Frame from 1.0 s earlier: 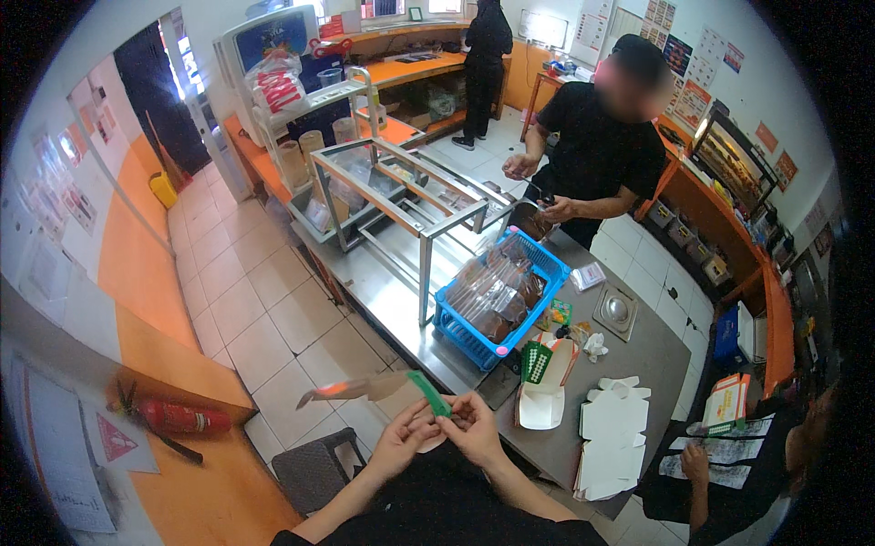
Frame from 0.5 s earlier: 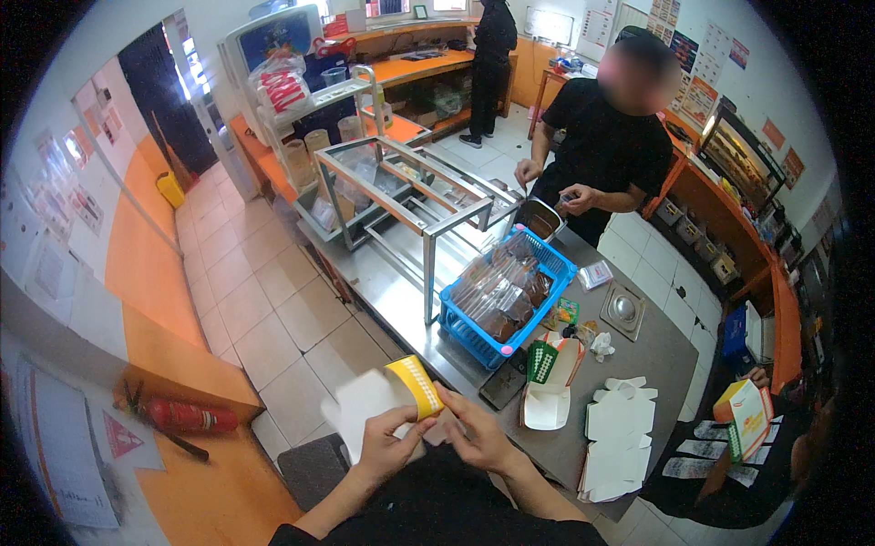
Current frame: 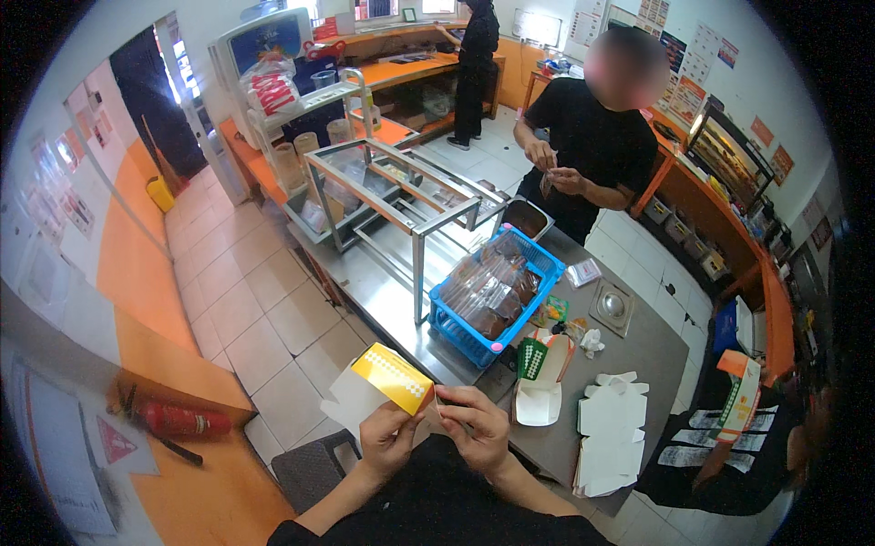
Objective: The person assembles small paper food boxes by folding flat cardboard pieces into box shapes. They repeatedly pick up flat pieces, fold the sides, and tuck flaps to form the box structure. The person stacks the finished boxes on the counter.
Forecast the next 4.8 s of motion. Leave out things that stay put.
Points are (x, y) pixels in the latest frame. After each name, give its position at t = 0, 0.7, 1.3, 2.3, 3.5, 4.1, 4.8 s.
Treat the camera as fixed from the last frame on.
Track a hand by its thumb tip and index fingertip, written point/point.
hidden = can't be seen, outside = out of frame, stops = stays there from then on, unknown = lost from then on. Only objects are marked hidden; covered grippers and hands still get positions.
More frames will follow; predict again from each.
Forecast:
yellow, orange and green cardboard food box: (383, 394) (380, 409) (380, 397) (377, 409) (358, 416) (344, 423) (358, 414)
left hand: (424, 416)/(420, 405) (414, 439)/(401, 401) (417, 408)/(410, 385) (390, 428)/(395, 400) (374, 412)/(380, 412) (379, 418)/(385, 418) (408, 431)/(400, 416)
right hand: (439, 419)/(436, 407) (418, 444)/(415, 420) (434, 398)/(429, 379) (400, 421)/(406, 403) (404, 445)/(396, 431) (398, 435)/(400, 423) (418, 418)/(414, 412)

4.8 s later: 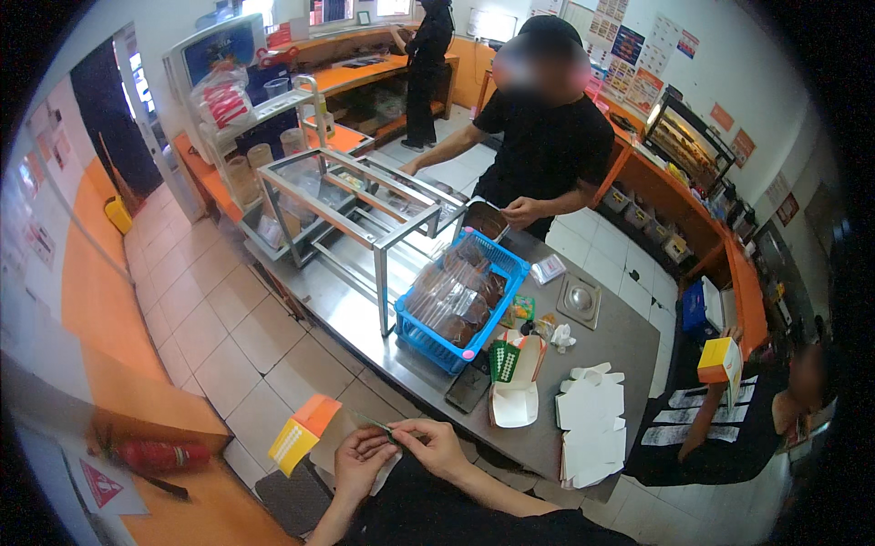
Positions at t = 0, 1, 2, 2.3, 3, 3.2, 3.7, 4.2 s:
yellow, orange and green cardboard food box: (336, 435) (317, 417) (316, 432) (316, 425) (311, 402) (308, 396) (323, 403) (341, 405)
left hand: (389, 447)/(378, 432) (369, 439)/(363, 429) (373, 441)/(361, 432) (372, 437)/(361, 429) (366, 433)/(353, 415) (363, 431)/(348, 414) (374, 434)/(363, 420) (390, 438)/(380, 425)
right hand: (398, 434)/(392, 428) (381, 438)/(381, 435) (381, 442)/(381, 434) (379, 435)/(376, 429) (366, 417)/(368, 415) (367, 420)/(370, 418) (381, 431)/(385, 428) (399, 435)/(400, 433)

